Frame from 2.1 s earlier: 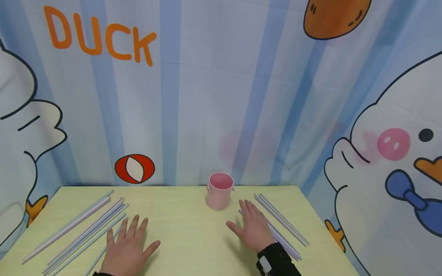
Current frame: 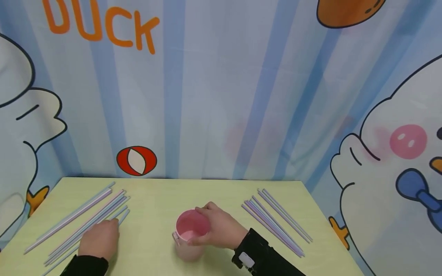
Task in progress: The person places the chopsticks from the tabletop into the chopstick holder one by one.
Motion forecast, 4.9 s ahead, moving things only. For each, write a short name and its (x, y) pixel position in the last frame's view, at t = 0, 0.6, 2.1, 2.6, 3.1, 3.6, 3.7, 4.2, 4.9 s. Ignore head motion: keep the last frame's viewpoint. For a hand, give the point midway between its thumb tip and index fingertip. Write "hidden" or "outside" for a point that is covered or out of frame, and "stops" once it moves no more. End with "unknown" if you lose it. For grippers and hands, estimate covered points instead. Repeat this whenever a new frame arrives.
light blue chopstick: (107, 237) (113, 237) (168, 194) (173, 206) (175, 212) (175, 213) (175, 213) (182, 210) (182, 210)
left hand: (124, 222) (126, 219) (166, 169) (174, 183) (177, 192) (177, 197) (177, 197) (165, 203) (118, 215)

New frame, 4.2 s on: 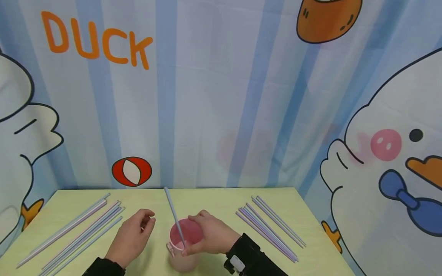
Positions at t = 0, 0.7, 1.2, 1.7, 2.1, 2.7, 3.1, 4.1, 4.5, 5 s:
light blue chopstick: (87, 247) (87, 247) (89, 246) (98, 249) (119, 229) (128, 207) (141, 191) (165, 205) (171, 214) (173, 218)
left hand: (159, 211) (113, 225) (111, 230) (118, 232) (130, 220) (133, 187) (142, 173) (164, 189) (171, 200) (175, 207)

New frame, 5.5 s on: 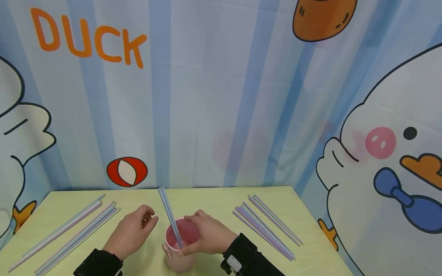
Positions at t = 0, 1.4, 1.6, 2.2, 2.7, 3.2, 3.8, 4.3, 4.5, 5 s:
pale green chopstick: (79, 242) (79, 242) (83, 241) (98, 246) (108, 247) (118, 236) (123, 218) (123, 211) (127, 203) (138, 191)
left hand: (161, 212) (107, 225) (108, 225) (115, 232) (121, 229) (126, 224) (129, 204) (126, 190) (128, 182) (136, 174)

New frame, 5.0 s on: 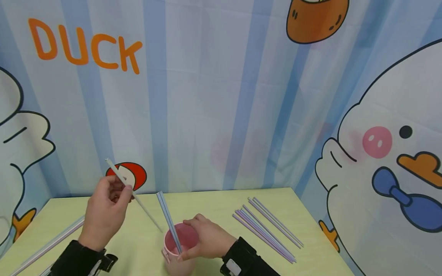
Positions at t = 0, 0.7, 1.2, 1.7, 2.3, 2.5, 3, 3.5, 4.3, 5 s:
pale green chopstick: (135, 195) (150, 207) (159, 214) (165, 221) (166, 222) stops
lavender chopstick: hidden hidden hidden hidden hidden (80, 245) (80, 245) (80, 245) (81, 248) (98, 254)
left hand: (134, 179) (150, 188) (161, 198) (167, 208) (169, 212) (165, 215) (129, 224) (103, 234) (103, 236) (114, 238)

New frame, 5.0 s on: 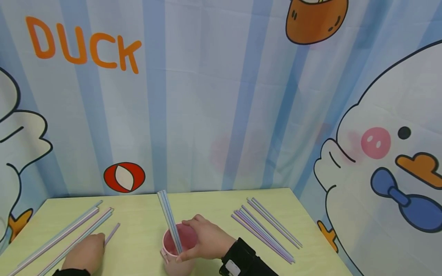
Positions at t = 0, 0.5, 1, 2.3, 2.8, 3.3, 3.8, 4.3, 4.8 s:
lavender chopstick: (95, 255) (111, 248) (114, 234) (139, 197) (153, 207) (160, 216) (164, 222) stops
left hand: (112, 238) (120, 234) (123, 214) (138, 179) (153, 187) (162, 200) (166, 208) (169, 213) (158, 217)

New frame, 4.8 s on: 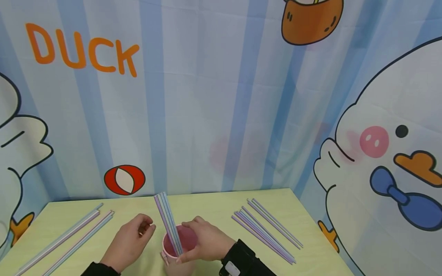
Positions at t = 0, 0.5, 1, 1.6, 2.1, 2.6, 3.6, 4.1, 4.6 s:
light blue chopstick: (79, 246) (79, 246) (79, 246) (79, 247) (93, 252) (115, 254) (123, 234) (125, 220) (130, 202)
left hand: (158, 219) (119, 226) (101, 235) (99, 236) (109, 242) (127, 245) (134, 218) (132, 200) (132, 184)

